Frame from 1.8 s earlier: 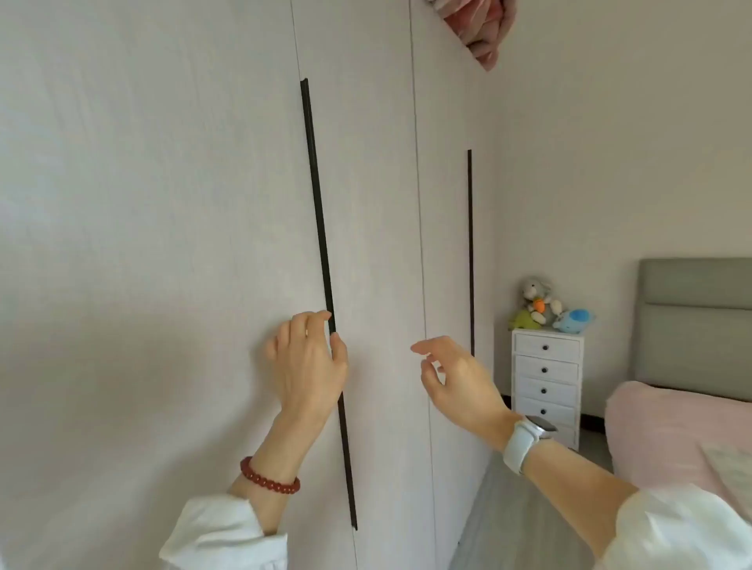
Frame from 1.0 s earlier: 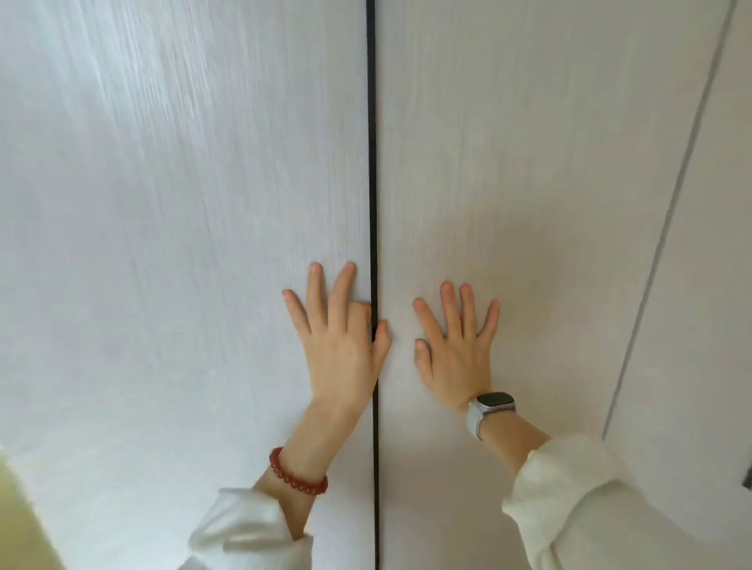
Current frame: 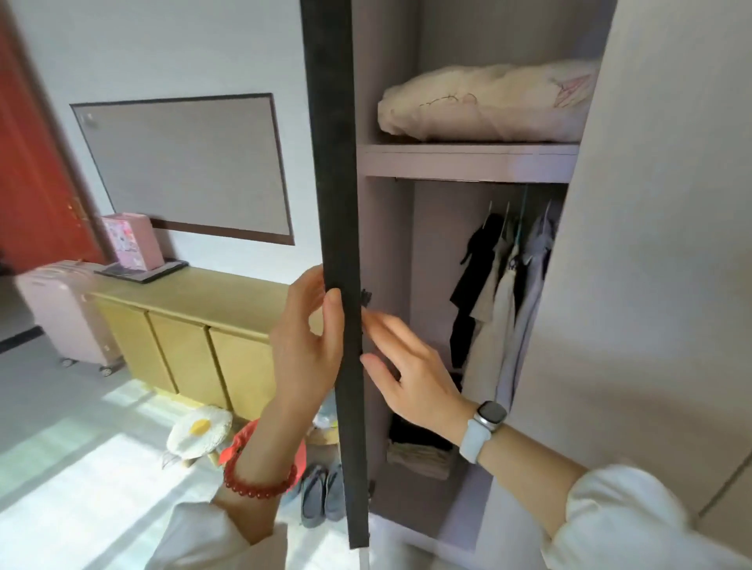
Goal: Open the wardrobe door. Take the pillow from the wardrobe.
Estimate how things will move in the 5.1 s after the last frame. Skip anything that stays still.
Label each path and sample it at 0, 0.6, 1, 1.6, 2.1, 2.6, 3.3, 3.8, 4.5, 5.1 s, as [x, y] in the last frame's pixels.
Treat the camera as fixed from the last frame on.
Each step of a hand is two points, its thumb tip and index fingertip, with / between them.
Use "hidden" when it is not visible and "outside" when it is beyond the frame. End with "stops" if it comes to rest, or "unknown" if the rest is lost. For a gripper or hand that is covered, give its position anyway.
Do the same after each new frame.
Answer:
pale wardrobe door with black handle: [335, 259] [260, 231] stops
plain pale wardrobe door: [646, 282] [646, 282] [646, 282] [750, 140] outside outside outside stops
Hello Kitty pillow with pink back: [505, 106] [505, 106] [505, 106] [505, 106] [505, 106] [505, 106] [505, 106] [505, 106] [556, 94] [619, 185]
left hand: [332, 289]/[327, 263] [247, 341]/[237, 295] [447, 272]/[449, 252] [597, 197]/[577, 147] [699, 256]/[722, 182] outside outside [578, 119]/[585, 73] [523, 98]/[538, 79] [546, 151]/[607, 121]
right hand: [363, 346]/[357, 307] [333, 328]/[318, 305] [528, 280]/[511, 269] [673, 248]/[659, 222] outside outside outside [696, 132]/[706, 101] [642, 113]/[649, 79] outside

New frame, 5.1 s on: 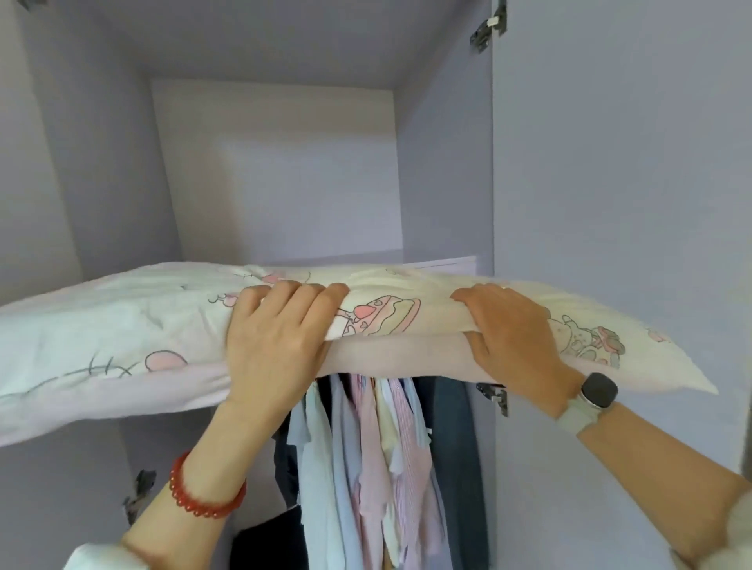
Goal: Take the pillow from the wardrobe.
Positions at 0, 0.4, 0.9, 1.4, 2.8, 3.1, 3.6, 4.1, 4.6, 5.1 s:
pale wardrobe door with black handle: [33, 200] [33, 200] [33, 200] [33, 200] [33, 200] outside [238, 530] [274, 448] [265, 418] [246, 409]
plain pale wardrobe door: [623, 223] [623, 223] [623, 223] [555, 395] [419, 411] stops
Hello Kitty pillow with pink back: [347, 335] outside outside outside outside outside outside outside outside outside
left hand: [293, 308]/[328, 283] [424, 508]/[432, 504] outside outside outside outside outside [373, 535]/[368, 478] [355, 489]/[375, 450] [348, 481]/[366, 444]
right hand: [465, 320]/[455, 297] [536, 519]/[551, 516] [719, 517]/outside [599, 550]/[631, 494] outside outside outside outside outside outside

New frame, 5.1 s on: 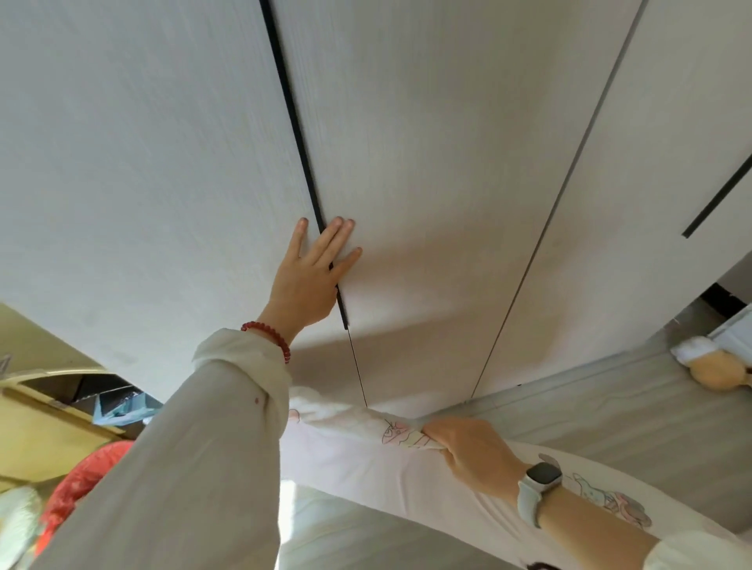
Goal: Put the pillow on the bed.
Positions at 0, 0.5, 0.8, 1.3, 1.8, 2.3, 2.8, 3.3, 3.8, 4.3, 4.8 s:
pale wardrobe door with black handle: [159, 188] [188, 280] [188, 280] hidden hidden hidden hidden hidden hidden hidden hidden
Hello Kitty pillow with pink back: [423, 470] [251, 523] outside hidden hidden hidden hidden hidden hidden hidden hidden
left hand: [331, 282]/[354, 239] [214, 511]/[216, 487] outside unknown
right hand: [436, 429]/[415, 424] [274, 500]/[256, 504] outside unknown

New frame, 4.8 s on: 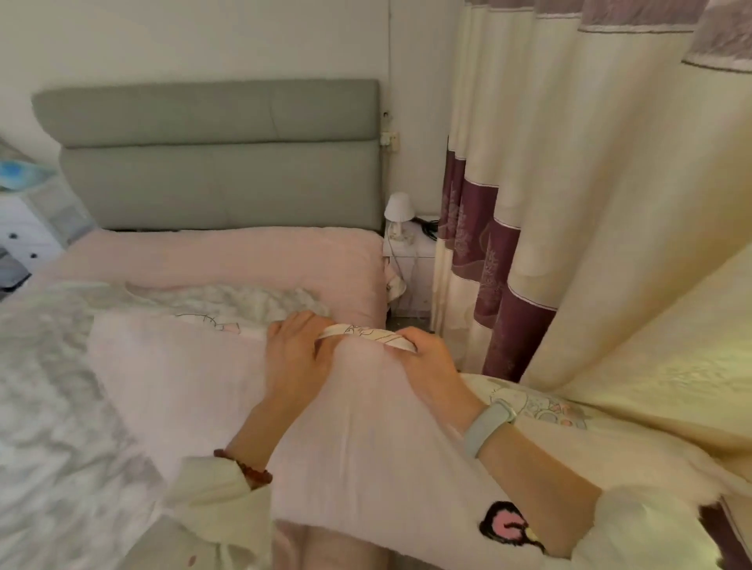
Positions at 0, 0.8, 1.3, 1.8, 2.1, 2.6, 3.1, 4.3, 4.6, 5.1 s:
Hello Kitty pillow with pink back: [358, 429] [326, 223] [286, 152] [295, 214] [293, 229] [280, 219] [272, 239] [275, 249] stops
left hand: [329, 333]/[330, 334] [308, 183]/[309, 187] [262, 135]/[262, 139] [282, 227]/[268, 235] [286, 233]/[269, 251] [261, 219]/[250, 211] [286, 238]/[278, 251] [304, 239]/[287, 260] [294, 239]/[277, 248] [320, 343]/[314, 360]
right hand: [385, 344]/[382, 340] [335, 192]/[337, 189] [288, 136]/[288, 137] [314, 200]/[311, 202] [307, 209]/[306, 204] [284, 192]/[287, 194] [302, 209]/[305, 206] [328, 211]/[327, 207] [310, 216]/[305, 214] [314, 299]/[309, 309]

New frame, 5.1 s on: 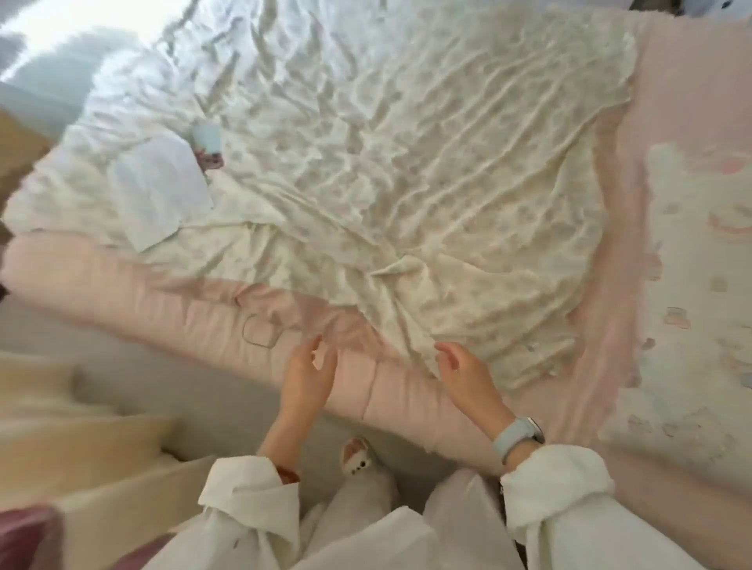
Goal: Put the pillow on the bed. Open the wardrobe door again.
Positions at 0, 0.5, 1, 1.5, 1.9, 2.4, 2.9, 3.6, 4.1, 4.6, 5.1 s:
left hand: [333, 347]/[322, 335] [44, 417]/[45, 411] outside outside outside outside outside outside outside outside outside
right hand: [440, 354]/[432, 344] [143, 344]/[146, 342] outside outside outside outside outside outside outside outside outside

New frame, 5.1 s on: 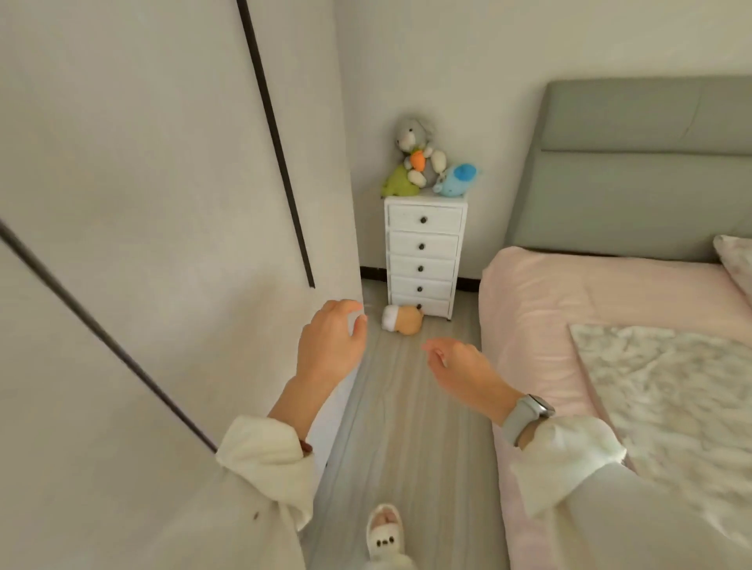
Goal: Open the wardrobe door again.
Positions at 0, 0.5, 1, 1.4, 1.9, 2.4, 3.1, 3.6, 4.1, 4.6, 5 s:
pale wardrobe door with black handle: [211, 200] [211, 200] outside outside outside [257, 72] outside outside hidden hidden hidden
plain pale wardrobe door: [317, 165] [317, 165] [317, 165] [317, 165] [317, 165] [317, 165] [317, 165] outside [404, 2] outside outside
left hand: [359, 313]/[359, 305] [273, 13]/outside outside outside outside outside [273, 66]/[236, 12] [265, 11]/outside [401, 16]/outside [467, 17]/outside [457, 1]/outside
right hand: [437, 353]/[435, 373] [332, 47]/[321, 37] outside outside [404, 76]/[391, 18] [415, 119]/[401, 82] [312, 41]/[278, 44] [312, 33]/[283, 13] [433, 23]/[415, 2] [497, 27]/outside [503, 4]/outside

